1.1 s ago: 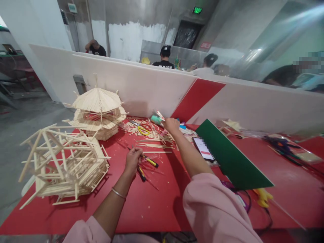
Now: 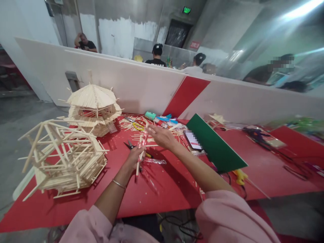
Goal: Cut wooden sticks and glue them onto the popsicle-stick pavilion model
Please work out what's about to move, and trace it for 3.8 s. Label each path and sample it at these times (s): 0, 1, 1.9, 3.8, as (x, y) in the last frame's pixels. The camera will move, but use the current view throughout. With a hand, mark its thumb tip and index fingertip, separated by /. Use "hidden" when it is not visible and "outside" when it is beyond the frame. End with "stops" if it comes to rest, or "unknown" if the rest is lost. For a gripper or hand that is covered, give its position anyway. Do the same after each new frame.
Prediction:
bundle of long wooden sticks: (142, 147) (158, 135) (157, 132) hidden
right hand: (155, 133)/(148, 129) (161, 128)/(156, 132) unknown

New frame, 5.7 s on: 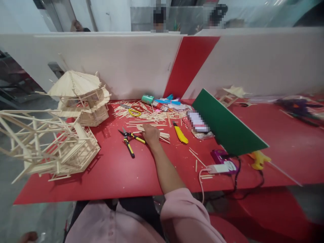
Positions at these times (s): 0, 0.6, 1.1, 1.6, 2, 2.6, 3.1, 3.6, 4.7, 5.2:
bundle of long wooden sticks: (160, 135) (164, 138) (155, 131) (140, 126) stops
single wooden stick: hidden hidden hidden hidden (145, 112) (129, 125) (133, 126) (135, 126) (128, 125) (128, 125)
right hand: (143, 130)/(142, 128) (145, 132)/(143, 130) (133, 133)/(137, 126) (159, 111)/(158, 112) (150, 118)/(148, 117) (137, 137)/(132, 135) (139, 135)/(137, 135) (141, 135)/(140, 128) (135, 135)/(135, 138) (138, 134)/(137, 137)

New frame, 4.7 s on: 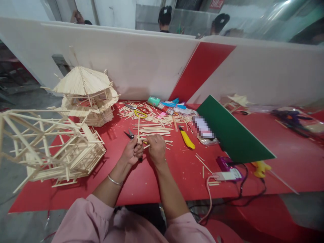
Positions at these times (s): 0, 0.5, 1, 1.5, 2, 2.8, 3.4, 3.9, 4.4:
single wooden stick: (139, 128) (139, 128) (126, 128) (138, 130) (146, 134) (147, 136) (141, 131) (146, 135) (142, 132)
left hand: (137, 132)/(139, 144) (135, 131)/(139, 141) (130, 133)/(129, 147) (137, 140)/(138, 140) (144, 148)/(143, 143) (141, 148)/(140, 153) (138, 141)/(138, 148) (141, 145)/(141, 152) (139, 143)/(139, 146)
right hand: (144, 138)/(143, 141) (147, 137)/(146, 140) (157, 135)/(153, 135) (156, 140)/(155, 131) (141, 141)/(137, 143) (144, 144)/(140, 148) (145, 138)/(142, 139) (141, 142)/(141, 151) (146, 142)/(147, 149)

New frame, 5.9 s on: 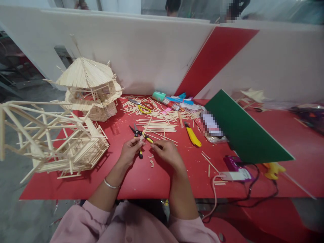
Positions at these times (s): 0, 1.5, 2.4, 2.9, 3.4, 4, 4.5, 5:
bundle of long wooden sticks: (160, 126) (160, 126) (159, 119) (153, 121) stops
right hand: (152, 145)/(150, 148) (158, 131)/(159, 130) (149, 121)/(149, 122) (176, 116)/(179, 115) (169, 105)/(170, 100) (170, 93)/(168, 93) (144, 99)/(145, 101) (159, 101)/(158, 103)

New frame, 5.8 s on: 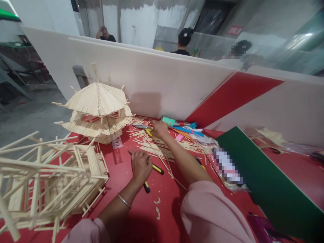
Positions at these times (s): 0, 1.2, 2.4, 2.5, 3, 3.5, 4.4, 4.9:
yellow-handled scissors: (148, 130) (195, 157) (189, 163) (190, 162) (182, 165) (173, 166) stops
bundle of long wooden sticks: (157, 149) (165, 142) hidden hidden hidden hidden hidden hidden
pile of short wooden sticks: (142, 135) (151, 131) (153, 132) (154, 130) (151, 129) (148, 128) stops
left hand: (149, 156)/(151, 160) (162, 147)/(164, 146) (168, 156)/(165, 156) (161, 144)/(159, 144) (156, 142)/(154, 142) (159, 145)/(158, 148) (176, 135)/(177, 132) (167, 127)/(171, 119)
right hand: (150, 130)/(151, 124) (199, 158)/(197, 147) (194, 166)/(191, 159) (194, 166)/(192, 159) (185, 168)/(183, 159) (187, 152)/(185, 150) (193, 136)/(189, 135) (186, 135)/(185, 133)

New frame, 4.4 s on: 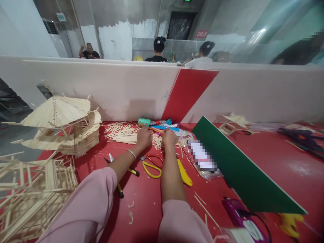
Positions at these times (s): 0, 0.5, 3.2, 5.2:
left hand: (151, 135)/(152, 132) (143, 128)/(145, 120) (136, 145)/(135, 146) (127, 180)/(128, 179)

